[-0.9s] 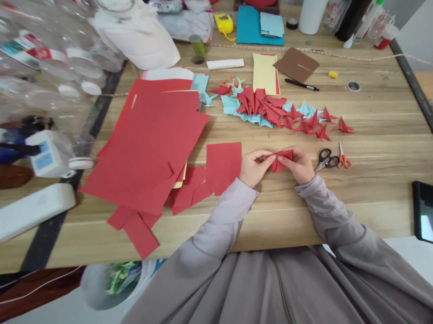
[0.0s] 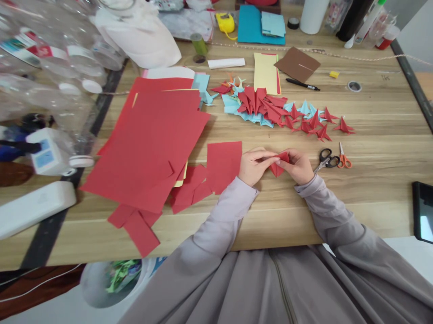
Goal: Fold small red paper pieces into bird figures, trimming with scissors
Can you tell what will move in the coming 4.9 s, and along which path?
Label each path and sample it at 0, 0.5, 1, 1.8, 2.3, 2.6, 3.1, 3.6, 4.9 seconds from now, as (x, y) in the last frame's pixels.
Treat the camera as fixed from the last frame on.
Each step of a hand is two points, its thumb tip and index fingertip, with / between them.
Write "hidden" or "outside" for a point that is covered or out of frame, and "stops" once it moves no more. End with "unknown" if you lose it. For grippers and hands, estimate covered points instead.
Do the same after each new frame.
small folded red origami paper: (278, 164) (277, 167) (276, 169) (278, 167) (274, 170) (277, 167) (273, 153) (273, 153) (273, 162)
left hand: (280, 158)/(279, 155) (282, 160)/(281, 158) (281, 159)/(281, 158) (280, 157)/(280, 156) (278, 154)/(280, 158) (276, 155)/(282, 152) (271, 152)/(269, 146) (271, 153)/(269, 147) (282, 159)/(278, 154)
right hand: (273, 162)/(277, 160) (271, 165)/(275, 164) (271, 167)/(275, 167) (272, 165)/(276, 163) (271, 168)/(275, 169) (273, 164)/(275, 162) (289, 146)/(281, 151) (282, 152)/(278, 157) (275, 160)/(276, 162)

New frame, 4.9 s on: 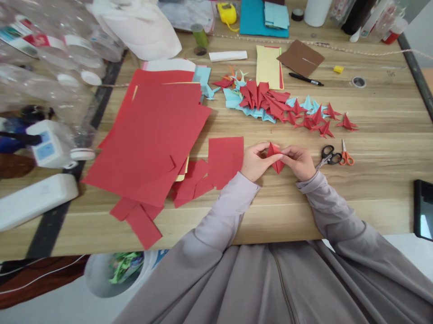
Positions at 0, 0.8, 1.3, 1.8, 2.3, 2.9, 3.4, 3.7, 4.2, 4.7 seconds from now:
small folded red origami paper: (275, 157) (273, 161) (275, 159) (277, 160) (280, 152) (278, 148) (280, 144) (280, 146) (278, 151) (278, 149)
left hand: (284, 155)/(280, 150) (273, 142)/(275, 147) (284, 154)/(279, 150) (280, 148)/(278, 150) (280, 151)/(276, 151) (278, 144)/(274, 147) (281, 143)/(277, 144) (287, 149)/(282, 148) stops
right hand: (277, 155)/(278, 158) (274, 160)/(277, 161) (277, 158)/(280, 161) (274, 160)/(280, 162) (275, 157)/(277, 158) (273, 165)/(277, 161) (275, 161)/(280, 160) (276, 162)/(278, 159) (275, 165)/(277, 167) (277, 161)/(279, 167)

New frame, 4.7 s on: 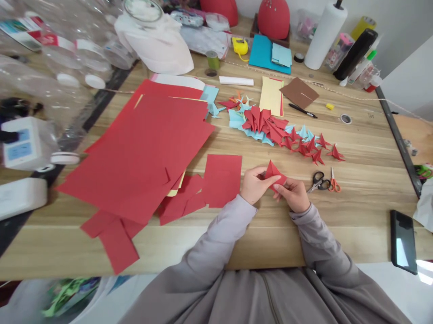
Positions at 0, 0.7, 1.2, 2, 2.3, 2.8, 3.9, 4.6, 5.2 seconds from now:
small folded red origami paper: (275, 174) (270, 182) (273, 179) (275, 175) (273, 174) (274, 176) (274, 182) (276, 178) (280, 177)
left hand: (281, 176)/(277, 175) (264, 161)/(268, 169) (275, 170)/(272, 176) (279, 172)/(274, 178) (275, 169)/(272, 174) (264, 160)/(270, 177) (280, 175)/(271, 183) (273, 165)/(276, 174) (280, 174)/(276, 177)
right hand: (273, 185)/(274, 190) (270, 193)/(275, 196) (271, 189)/(270, 191) (272, 184)/(273, 187) (274, 187)/(272, 186) (273, 184)/(273, 187) (273, 185)/(272, 191) (275, 183)/(274, 185) (275, 182)/(274, 182)

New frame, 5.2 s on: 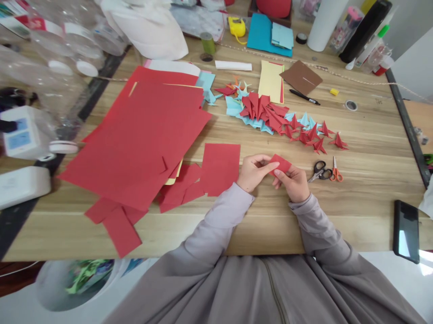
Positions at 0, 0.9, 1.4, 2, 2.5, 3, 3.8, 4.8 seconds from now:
small folded red origami paper: (279, 165) (275, 169) (273, 171) (277, 162) (279, 158) (277, 165) (283, 166) (276, 168)
left hand: (279, 162)/(275, 166) (281, 167)/(275, 167) (280, 162)/(275, 166) (278, 160)/(273, 160) (281, 164)/(277, 153) (278, 162)/(275, 157) (281, 174)/(284, 154) (278, 163)/(279, 158)
right hand: (274, 170)/(273, 171) (269, 176)/(269, 178) (267, 177)/(269, 181) (278, 168)/(275, 174) (278, 170)/(276, 160) (282, 166)/(284, 156) (289, 162)/(291, 159) (281, 168)/(281, 161)

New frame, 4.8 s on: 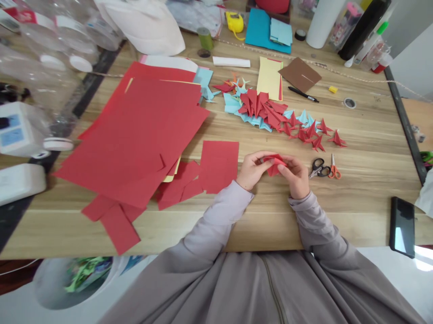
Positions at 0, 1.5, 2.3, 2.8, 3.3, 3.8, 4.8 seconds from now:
left hand: (277, 160)/(277, 155) (275, 157)/(279, 157) (280, 165)/(283, 163) (271, 152)/(273, 152) (277, 158)/(282, 158) (276, 155)/(281, 159) (281, 162)/(279, 163)

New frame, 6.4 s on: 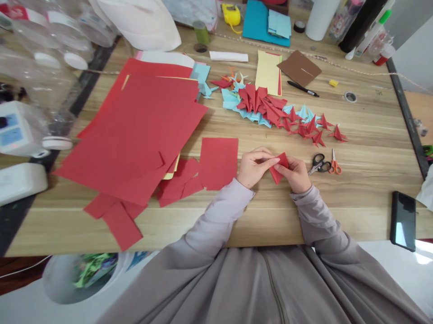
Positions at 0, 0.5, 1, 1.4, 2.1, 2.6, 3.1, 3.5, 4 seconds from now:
small folded red origami paper: (279, 167) (274, 170) (275, 170) (272, 172) (276, 156) (275, 156) (276, 160) (272, 167) (271, 170)
left hand: (280, 159)/(279, 159) (273, 150)/(276, 160) (278, 157)/(276, 157) (273, 149)/(273, 149) (274, 154)/(270, 149) (275, 155)/(272, 151) (279, 157)/(275, 154) (282, 160)/(277, 163) (274, 150)/(273, 159)
right hand: (273, 165)/(275, 166) (270, 169)/(273, 171) (269, 170)/(272, 171) (266, 172)/(271, 174) (289, 152)/(280, 157) (281, 157)/(278, 159) (278, 158)/(279, 163) (273, 166)/(277, 171) (271, 167)/(277, 172)

